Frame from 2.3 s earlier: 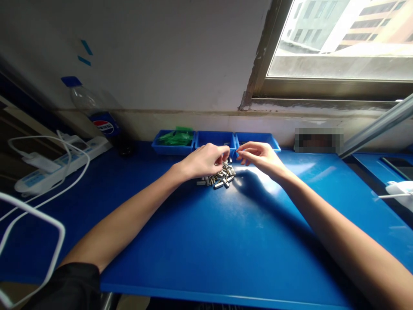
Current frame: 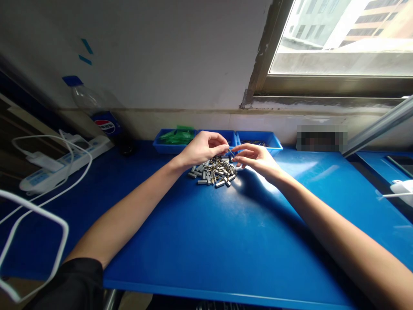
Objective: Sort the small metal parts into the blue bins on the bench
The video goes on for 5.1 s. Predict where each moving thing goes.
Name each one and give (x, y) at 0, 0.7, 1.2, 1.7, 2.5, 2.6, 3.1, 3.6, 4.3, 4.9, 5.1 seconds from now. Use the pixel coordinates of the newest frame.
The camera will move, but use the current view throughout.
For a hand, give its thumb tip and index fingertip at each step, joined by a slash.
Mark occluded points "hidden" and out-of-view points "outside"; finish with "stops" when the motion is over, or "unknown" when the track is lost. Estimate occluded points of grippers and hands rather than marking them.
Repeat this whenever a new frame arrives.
left hand: (232, 149)/(229, 150) (225, 172)/(230, 170) (220, 172)/(222, 176) (221, 167)/(227, 169) (220, 169)/(226, 171) (220, 170)/(226, 171) (219, 170)/(228, 169) (235, 157)/(232, 154) (229, 167)/(234, 169) (224, 166)/(230, 169) (225, 158)/(231, 160)
right hand: (234, 159)/(232, 153) (247, 144)/(248, 142) (253, 141)/(257, 137) (250, 144)/(252, 141) (248, 145)/(250, 143) (248, 146)/(250, 143) (248, 146)/(249, 143) (238, 157)/(236, 151) (256, 140)/(259, 136) (253, 142)/(254, 141) (252, 143)/(253, 141)

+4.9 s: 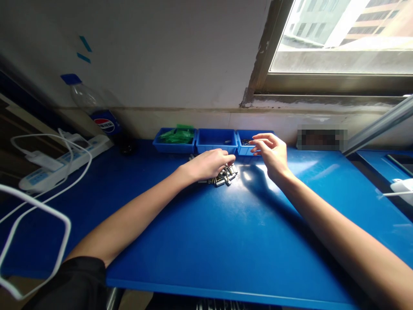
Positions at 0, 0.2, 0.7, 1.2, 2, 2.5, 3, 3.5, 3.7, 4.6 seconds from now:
small metal screw: hidden hidden hidden hidden hidden hidden (231, 151) (241, 146) hidden hidden
left hand: (224, 165)/(230, 168) (225, 157)/(231, 159) (234, 153)/(229, 147) (224, 160)/(226, 159) (218, 156)/(228, 149) (212, 164)/(222, 158) (234, 152)/(233, 148) (231, 146)/(227, 155) (219, 163)/(227, 161) (214, 153)/(221, 149)
right hand: (253, 141)/(254, 140) (252, 142)/(253, 140) (238, 155)/(238, 148) (250, 140)/(252, 140) (247, 143)/(246, 143) (244, 145)/(244, 145) (239, 152)/(237, 149) (242, 146)/(243, 145) (255, 138)/(258, 135) (249, 143)/(250, 142)

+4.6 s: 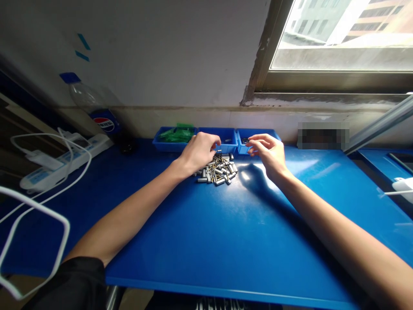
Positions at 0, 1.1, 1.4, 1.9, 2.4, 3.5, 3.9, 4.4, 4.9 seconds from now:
small metal screw: hidden hidden hidden hidden (230, 150) (241, 147) hidden hidden hidden
right hand: (249, 142)/(249, 141) (255, 139)/(258, 135) (250, 142)/(251, 140) (248, 143)/(249, 142) (236, 156)/(236, 151) (245, 145)/(243, 144) (252, 141)/(251, 139) (250, 144)/(248, 143) (242, 148)/(241, 147)

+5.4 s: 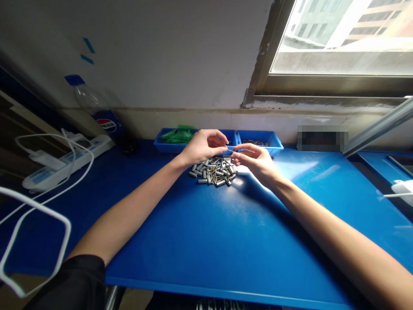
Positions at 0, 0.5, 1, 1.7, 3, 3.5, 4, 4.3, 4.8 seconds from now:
left hand: (231, 152)/(228, 146) (207, 158)/(212, 157) (212, 155)/(221, 155) (235, 143)/(227, 144) (211, 156)/(221, 158) (230, 151)/(232, 147) (237, 149)/(225, 152) (238, 150)/(228, 153) (210, 158)/(217, 160)
right hand: (235, 156)/(234, 151) (256, 143)/(257, 138) (250, 146)/(250, 145) (239, 155)/(236, 148) (249, 145)/(253, 144) (240, 152)/(242, 150) (238, 153)/(238, 149) (237, 154)/(237, 150) (253, 145)/(256, 140)

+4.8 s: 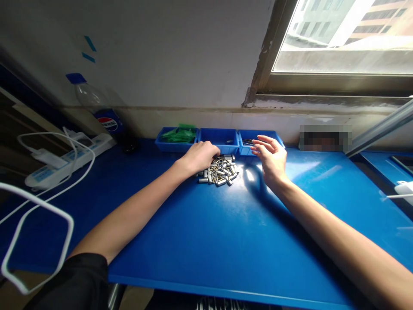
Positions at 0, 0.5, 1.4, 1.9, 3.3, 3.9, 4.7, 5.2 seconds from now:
left hand: (210, 157)/(217, 159) (209, 157)/(216, 160) (221, 151)/(226, 153) (233, 147)/(232, 145) (214, 155)/(222, 156) (237, 153)/(230, 149) (212, 158)/(218, 158) (210, 158)/(219, 157)
right hand: (254, 144)/(257, 139) (250, 147)/(252, 143) (248, 148)/(249, 146) (235, 156)/(234, 147) (249, 146)/(249, 143) (240, 154)/(239, 151) (250, 143)/(252, 140) (247, 146)/(248, 145)

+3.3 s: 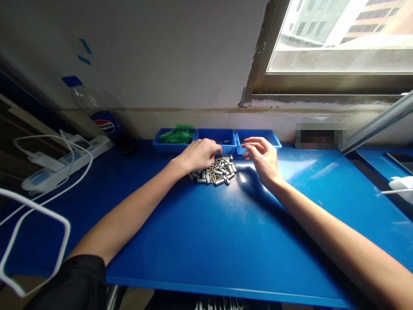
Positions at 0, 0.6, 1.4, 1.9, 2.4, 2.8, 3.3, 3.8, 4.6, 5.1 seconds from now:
left hand: (211, 155)/(219, 156) (233, 153)/(227, 149) (210, 159)/(216, 158) (208, 158)/(217, 157) (211, 155)/(219, 151) (225, 144)/(222, 144) (221, 154)/(222, 151) (196, 154)/(201, 157) (222, 154)/(225, 152) (223, 158)/(228, 154)
right hand: (246, 146)/(246, 143) (237, 154)/(236, 151) (247, 143)/(249, 140) (244, 146)/(245, 145) (244, 148)/(244, 146) (230, 159)/(230, 149) (234, 153)/(234, 150) (246, 145)/(246, 142) (236, 154)/(235, 148) (231, 157)/(230, 153)

